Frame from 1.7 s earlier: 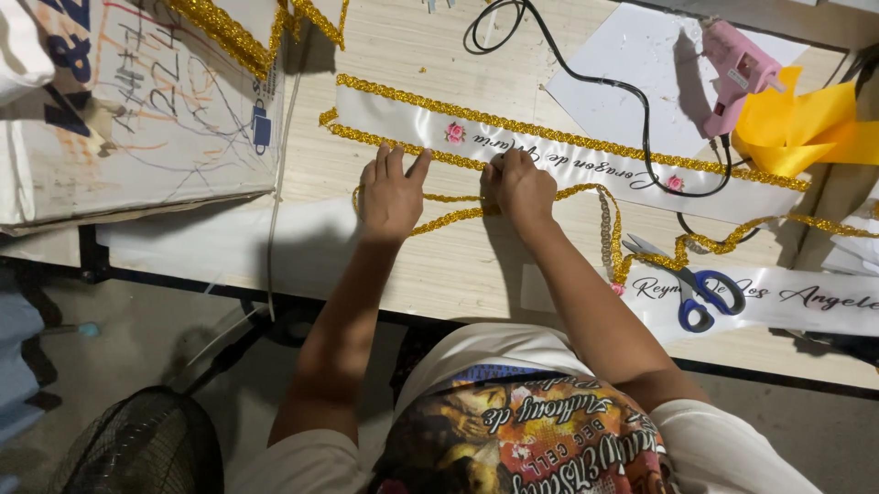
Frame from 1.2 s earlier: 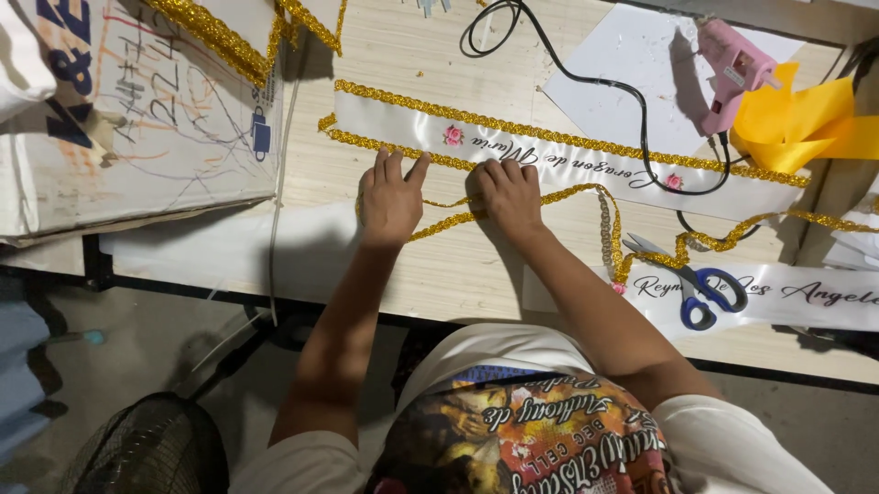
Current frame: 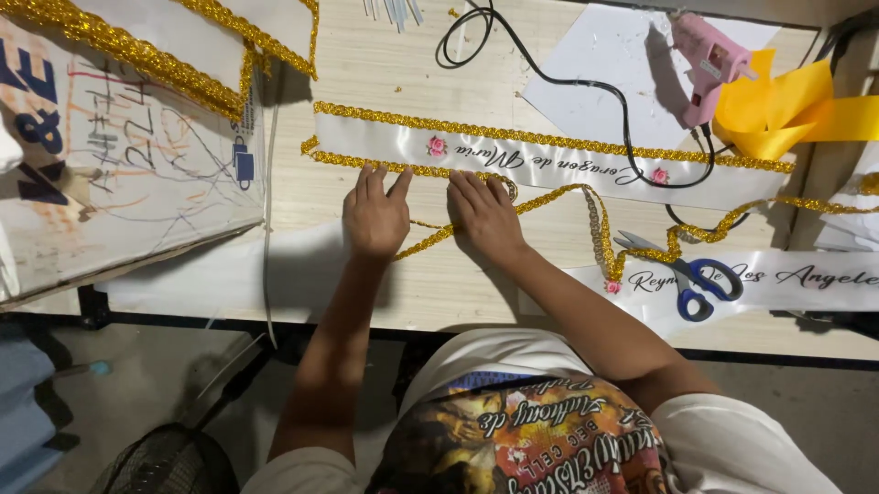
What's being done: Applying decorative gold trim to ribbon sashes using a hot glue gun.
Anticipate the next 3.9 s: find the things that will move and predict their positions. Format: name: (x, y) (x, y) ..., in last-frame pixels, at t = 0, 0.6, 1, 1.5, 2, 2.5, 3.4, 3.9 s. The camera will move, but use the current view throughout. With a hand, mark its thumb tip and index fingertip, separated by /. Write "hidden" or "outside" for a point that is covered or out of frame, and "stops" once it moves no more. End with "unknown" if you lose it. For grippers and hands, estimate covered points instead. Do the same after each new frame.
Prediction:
white Corazon de Maria sash: (543, 158) (544, 159) (546, 161) (544, 162) (547, 160) (544, 158) (543, 161) (524, 162)
long gold glitter trim: (505, 189) (509, 191) (509, 193) (506, 195) (507, 198) (480, 215) (464, 226) (500, 220)
left hand: (401, 199)/(408, 169) (394, 193)/(400, 171) (390, 171)/(381, 164) (418, 180)/(418, 174) (346, 191)/(347, 186) (349, 184)/(344, 174) (346, 185)/(342, 172) (339, 164)/(332, 167)
right hand: (464, 218)/(456, 183) (463, 222)/(454, 181) (456, 215)/(449, 177) (456, 213)/(446, 179) (454, 222)/(446, 179) (494, 197)/(482, 176) (471, 219)/(465, 181) (540, 177)/(541, 173)

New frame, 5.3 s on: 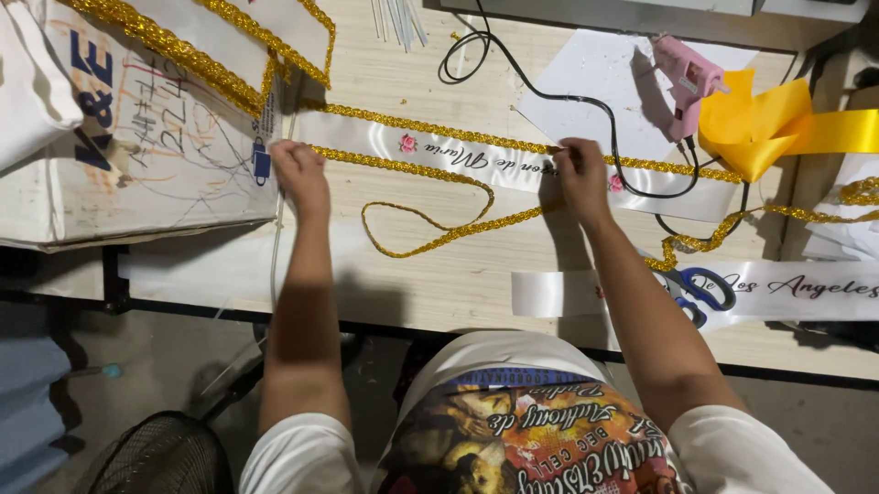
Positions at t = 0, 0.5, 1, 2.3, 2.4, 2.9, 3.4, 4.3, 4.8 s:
pink hot glue gun: (688, 80) (688, 80) (688, 80) (756, 77) (754, 82) (568, 148) (552, 152) (560, 149) (479, 146)
long gold glitter trim: (492, 222) (530, 208) (531, 212) (565, 203) (565, 203) (520, 208) (518, 204) (471, 215) (466, 209)
left hand: (300, 144)/(301, 145) (518, 226)/(513, 223) (525, 237)/(516, 231) (586, 120)/(582, 126) (571, 117)/(568, 115) (490, 195)/(502, 176) (511, 201)/(496, 188) (423, 154)/(402, 144) (419, 160)/(415, 148)
right hand: (560, 153)/(561, 145) (589, 200)/(583, 191) (653, 206)/(641, 193) (727, 103)/(743, 79) (723, 112)/(739, 85) (569, 174)/(564, 153) (555, 173)/(551, 162) (562, 170)/(563, 156) (485, 160)/(491, 147)

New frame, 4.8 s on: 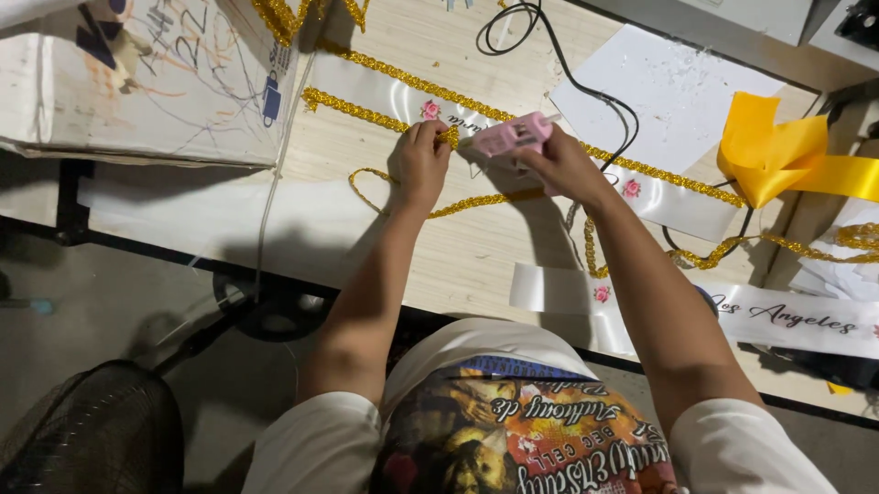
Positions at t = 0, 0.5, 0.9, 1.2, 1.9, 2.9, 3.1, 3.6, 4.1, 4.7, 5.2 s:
pink hot glue gun: (515, 137) (502, 129) (501, 128) (501, 126) (517, 132) (568, 153) (578, 156) (595, 164) (605, 172) (609, 198) (771, 199)
long gold glitter trim: (481, 200) (478, 197) (479, 198) (479, 196) (480, 197) (491, 197) (493, 198) (500, 201) (501, 200) (507, 198) (513, 193)
right hand: (518, 152)/(523, 141) (506, 143)/(513, 143) (505, 143)/(514, 135) (503, 141)/(513, 134) (518, 147)/(528, 140) (566, 169)/(572, 163) (573, 172)/(578, 168) (589, 181)/(595, 177) (599, 190)/(608, 181) (597, 216)/(609, 199) (749, 207)/(756, 192)

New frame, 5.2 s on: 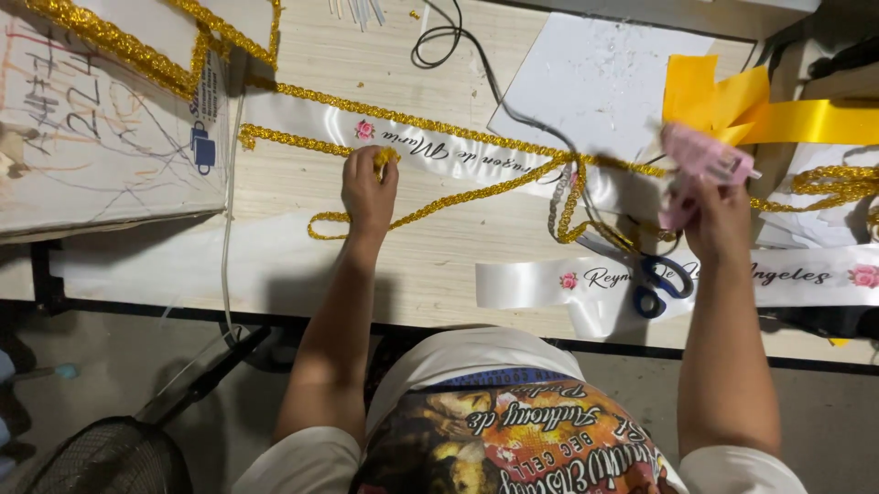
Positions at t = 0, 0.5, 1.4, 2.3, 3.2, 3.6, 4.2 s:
pink hot glue gun: (703, 165) (641, 101) (639, 92) stops
long gold glitter trim: (460, 198) (462, 196) (465, 220) (469, 223) (409, 184) (421, 180) (424, 172)
left hand: (390, 160)/(376, 149) (394, 172)/(381, 152) (391, 165)/(384, 157) (395, 168)/(386, 162) (405, 192)/(388, 155) (408, 194)/(393, 148) (416, 215)/(387, 149)
right hand: (694, 173)/(701, 156) (629, 128)/(642, 112) (504, 246)/(504, 234) (576, 205)/(570, 212) (417, 170)/(421, 173) (431, 159)/(436, 157) (436, 177)/(438, 172)

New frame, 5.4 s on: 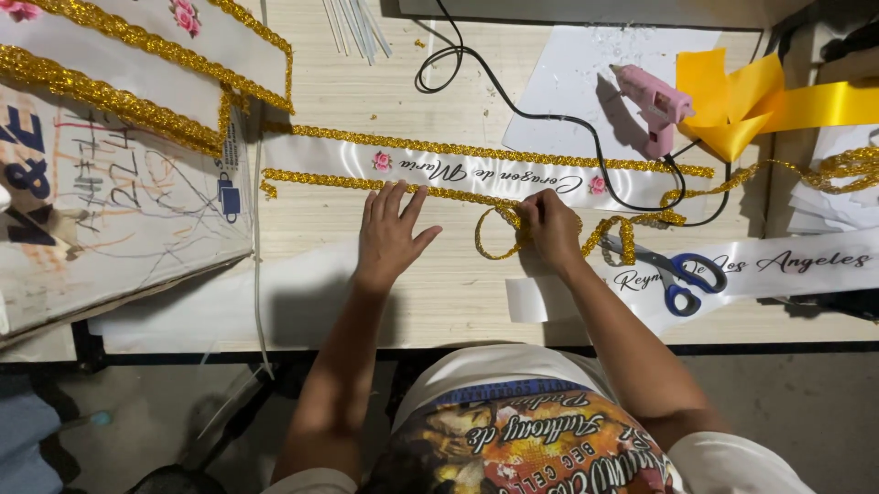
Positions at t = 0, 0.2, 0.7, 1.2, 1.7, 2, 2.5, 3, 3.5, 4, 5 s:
long gold glitter trim: (505, 207) (505, 208) (505, 207) (505, 209) (507, 209) (507, 211) (506, 209) (505, 207) (541, 212) (540, 215) (563, 216)
right hand: (525, 203)/(533, 205) (523, 199)/(531, 204) (520, 198)/(530, 202) (519, 198)/(531, 201) (520, 199)/(532, 200) (522, 204)/(534, 203) (517, 202)/(529, 199) (520, 210)/(522, 200) (486, 225)/(480, 201) (475, 222)/(476, 194) (512, 233)/(520, 203)

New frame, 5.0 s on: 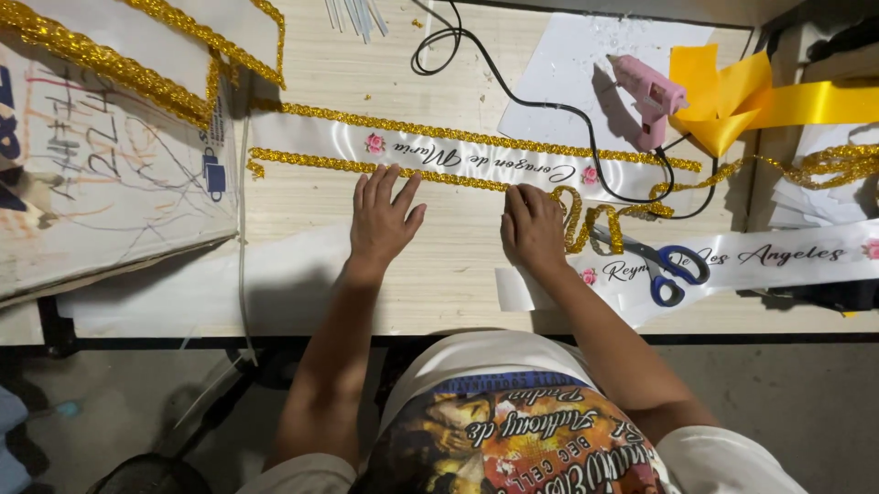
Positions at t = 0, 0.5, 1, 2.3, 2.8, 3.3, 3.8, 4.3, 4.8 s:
long gold glitter trim: (558, 200) (535, 194) (535, 202) (544, 201) (538, 201) (549, 198) (556, 201) (541, 200) (535, 199)
left hand: (422, 207)/(418, 176) (421, 205)/(416, 176) (420, 204)/(414, 174) (417, 203)/(412, 175) (418, 201)/(414, 173) (417, 201)/(413, 173) (415, 201)/(413, 176) (413, 201)/(409, 173) (343, 176)/(343, 166)
right hand: (505, 218)/(514, 187) (535, 206)/(539, 184) (446, 216)/(448, 184) (493, 216)/(488, 191) (444, 215)/(435, 186) (485, 218)/(488, 189) (511, 213)/(521, 192) (480, 216)/(472, 190) (489, 220)/(483, 198)

